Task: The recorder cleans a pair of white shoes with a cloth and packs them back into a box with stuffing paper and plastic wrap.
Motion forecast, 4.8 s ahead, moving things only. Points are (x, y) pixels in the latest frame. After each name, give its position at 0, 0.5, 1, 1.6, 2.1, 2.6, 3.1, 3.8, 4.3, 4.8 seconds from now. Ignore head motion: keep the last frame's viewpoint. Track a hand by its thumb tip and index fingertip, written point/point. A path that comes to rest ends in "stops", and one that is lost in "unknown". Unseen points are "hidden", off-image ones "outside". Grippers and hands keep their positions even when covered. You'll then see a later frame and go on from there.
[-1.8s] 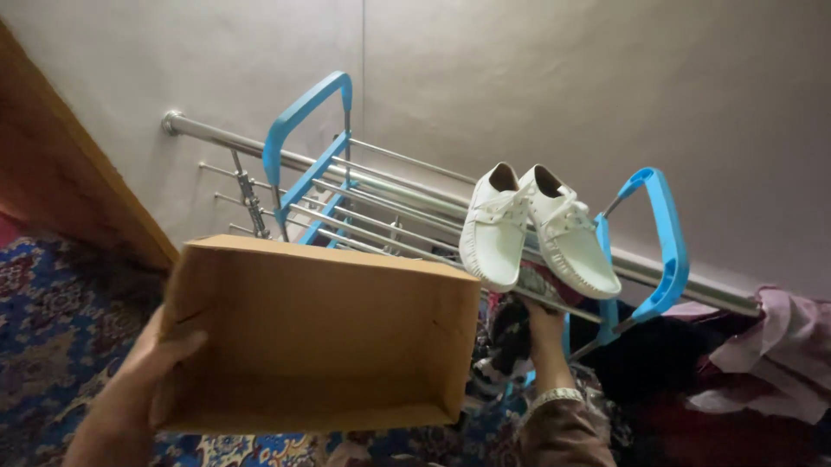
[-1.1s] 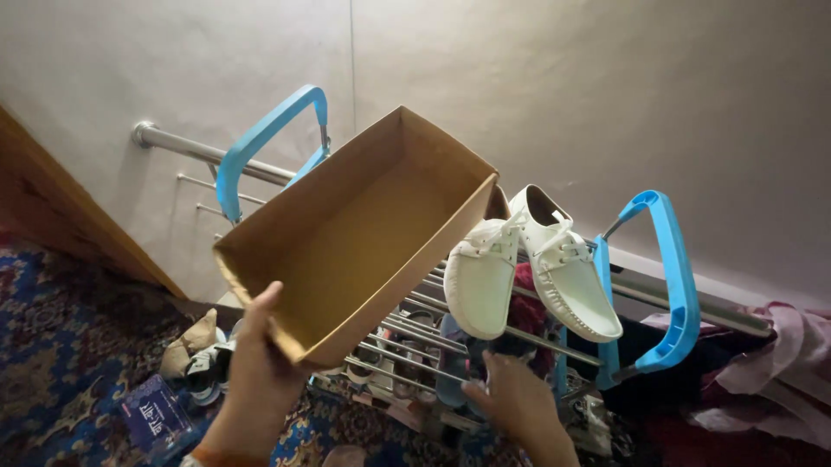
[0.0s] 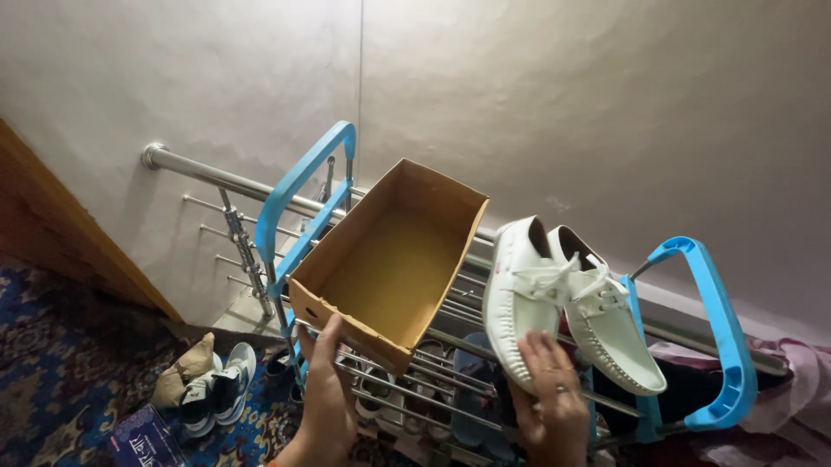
open cardboard shoe box: (390, 263) (347, 256) (347, 256) (347, 256) (398, 264) (389, 261) (407, 266) (407, 276) stops
white lace-up shoe: (522, 301) (521, 255) (440, 194) (393, 260) (392, 266) (408, 259) (378, 227) (380, 226) (382, 229) (349, 245)
white lace-up shoe: (605, 311) (605, 311) (605, 311) (605, 311) (605, 311) (605, 311) (605, 311) (605, 311) (586, 292) (463, 212)
left hand: (333, 322)/(312, 312) (442, 328)/(458, 270) (437, 263)/(395, 150) (411, 239)/(415, 258) (391, 250)/(376, 252) (412, 305)/(388, 211) (381, 274)/(360, 208) (376, 271)/(353, 196) (384, 252)/(367, 201) (421, 225)/(402, 184)
right hand: (511, 375)/(522, 339) (619, 327)/(632, 277) (639, 296)/(604, 256) (502, 335)/(490, 310) (403, 376)/(407, 323) (404, 384)/(407, 322) (404, 390)/(410, 314) (519, 317)/(563, 268) (574, 334)/(646, 290) (480, 295)/(541, 224)

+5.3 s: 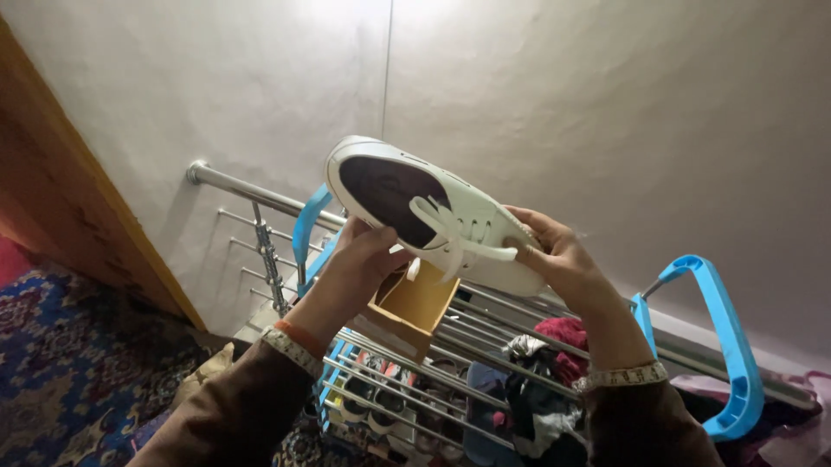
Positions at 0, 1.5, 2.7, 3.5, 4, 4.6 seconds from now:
white lace-up shoe: (364, 244) (364, 244) (399, 228) (398, 218) (383, 236) (368, 256)
white lace-up shoe: (435, 218) (429, 219) (436, 256) (438, 254) (425, 264) (426, 273)
left hand: (386, 222)/(394, 192) (451, 237)/(408, 172) (393, 269)/(400, 209) (398, 245)/(396, 223) (383, 258)/(379, 238) (301, 399)/(284, 359)
right hand: (513, 241)/(509, 207) (401, 320)/(440, 252) (419, 254)/(446, 207) (418, 260)/(435, 226) (426, 265)/(436, 233) (315, 421)/(290, 389)

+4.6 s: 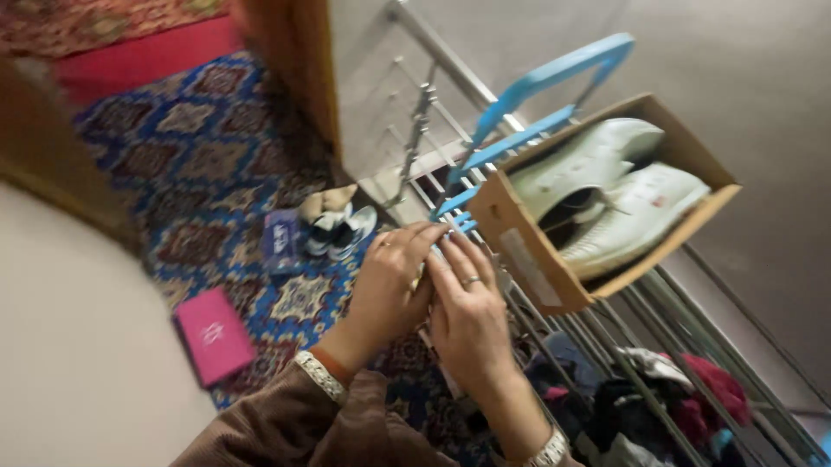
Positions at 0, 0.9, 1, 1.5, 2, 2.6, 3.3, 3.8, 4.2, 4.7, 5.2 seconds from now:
crumpled brown paper wad: (338, 198) (338, 198) (338, 198) (338, 198) (338, 198) (338, 198) (333, 171) (280, 188) (238, 177) stops
crumpled brown paper wad: (312, 208) (312, 208) (312, 208) (312, 208) (312, 208) (312, 208) (303, 179) (235, 157) (187, 109) (187, 109) hidden
clear plastic wrap: hidden hidden hidden hidden hidden hidden hidden (304, 161) (294, 142) (216, 64) outside
left hand: (435, 262)/(441, 221) (157, 225)/(138, 205) (147, 219)/(130, 201) (177, 193)/(158, 177) (225, 188)/(213, 176) (270, 206)/(261, 191) (307, 189)/(300, 176) (239, 186)/(232, 190) (225, 180)/(207, 181) (182, 52)/(194, 58) outside
right hand: (439, 289)/(432, 249) (311, 273)/(311, 253) (302, 264)/(301, 243) (297, 233)/(297, 218) (310, 231)/(311, 220) (335, 230)/(340, 203) (347, 173)/(352, 172) (314, 169)/(314, 169) (305, 146)/(305, 136) (269, 57)/(272, 58) outside

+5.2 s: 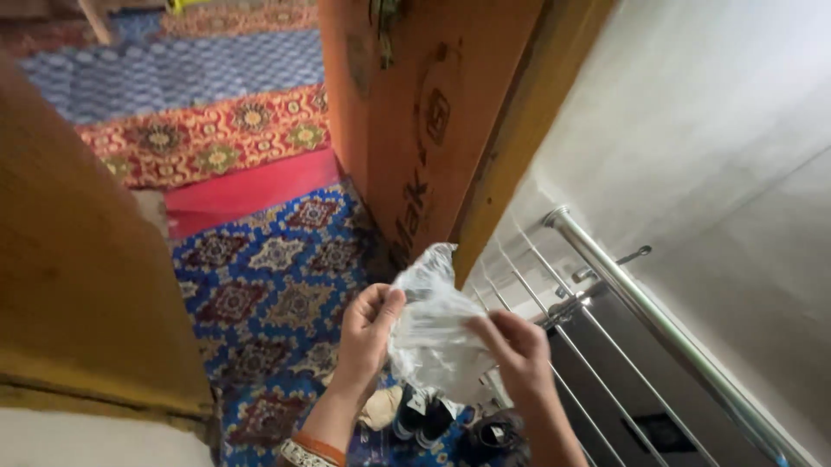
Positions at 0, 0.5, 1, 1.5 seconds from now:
clear plastic wrap: (435, 327) (510, 315) (537, 385) outside
left hand: (399, 294)/(403, 306) (449, 280)/(474, 295) (538, 361)/(565, 351) (440, 335)/(465, 341)
right hand: (476, 324)/(470, 319) (585, 307)/(575, 304) (645, 427)/(750, 381) outside

